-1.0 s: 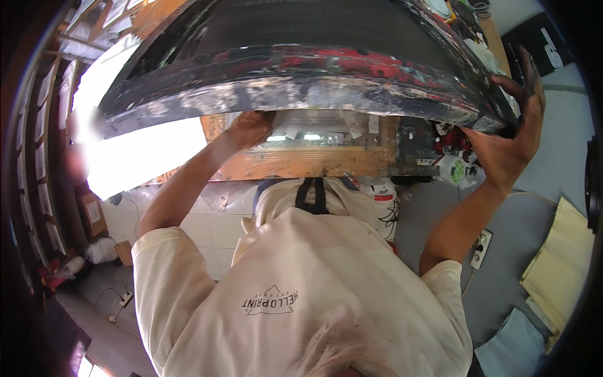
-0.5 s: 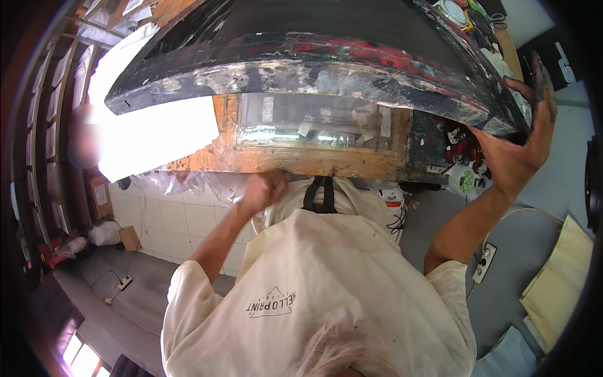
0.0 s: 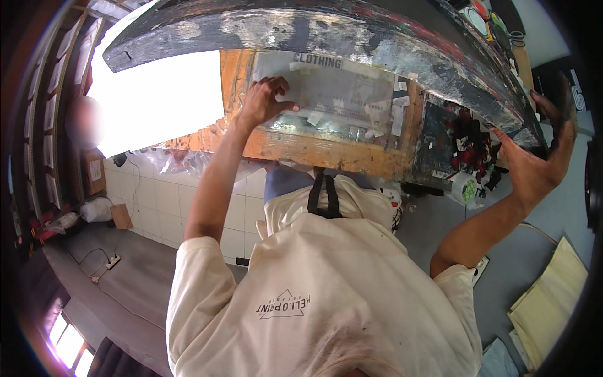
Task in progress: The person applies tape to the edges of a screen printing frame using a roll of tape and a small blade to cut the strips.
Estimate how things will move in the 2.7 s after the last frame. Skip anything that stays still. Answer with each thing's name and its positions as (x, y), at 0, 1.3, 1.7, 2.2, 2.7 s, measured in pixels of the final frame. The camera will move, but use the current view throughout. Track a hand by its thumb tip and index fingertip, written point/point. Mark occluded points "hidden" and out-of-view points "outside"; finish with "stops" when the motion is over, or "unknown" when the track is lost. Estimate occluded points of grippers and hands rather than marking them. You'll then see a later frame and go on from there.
paint-stained screen printing frame with black mesh: (330, 17) (375, 48) (378, 56) stops
left hand: (296, 105)/(286, 92) (270, 109)/(268, 99) (224, 152)/(262, 135) (234, 152)/(255, 137) (299, 177)/(294, 167)
right hand: (501, 122)/(561, 99) (469, 135)/(517, 98) (441, 166)/(451, 141) (488, 178)/(493, 175) (465, 124)/(472, 123)

